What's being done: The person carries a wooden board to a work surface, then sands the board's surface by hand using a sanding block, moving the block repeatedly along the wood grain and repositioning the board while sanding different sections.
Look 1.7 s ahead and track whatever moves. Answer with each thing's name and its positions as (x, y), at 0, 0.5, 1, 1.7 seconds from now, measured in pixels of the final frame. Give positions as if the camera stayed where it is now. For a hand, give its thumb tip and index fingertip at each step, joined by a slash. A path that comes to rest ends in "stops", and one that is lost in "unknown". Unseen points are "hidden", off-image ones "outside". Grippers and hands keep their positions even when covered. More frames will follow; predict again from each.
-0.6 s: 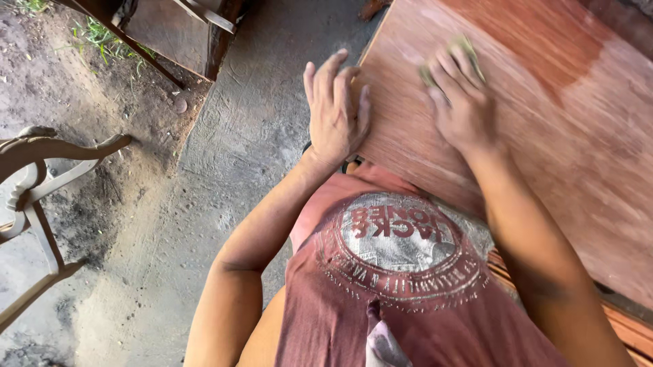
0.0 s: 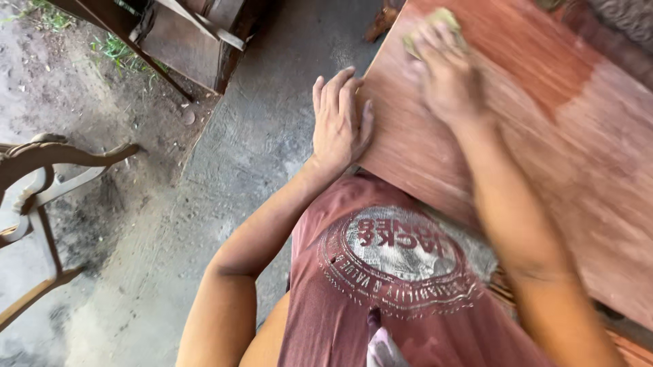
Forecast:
yellow-green sanding block: (434, 33) (457, 48) (422, 16) (429, 17)
right hand: (426, 66)/(425, 41) (429, 62)/(430, 38) (416, 48)/(418, 21) (416, 47)/(420, 20)

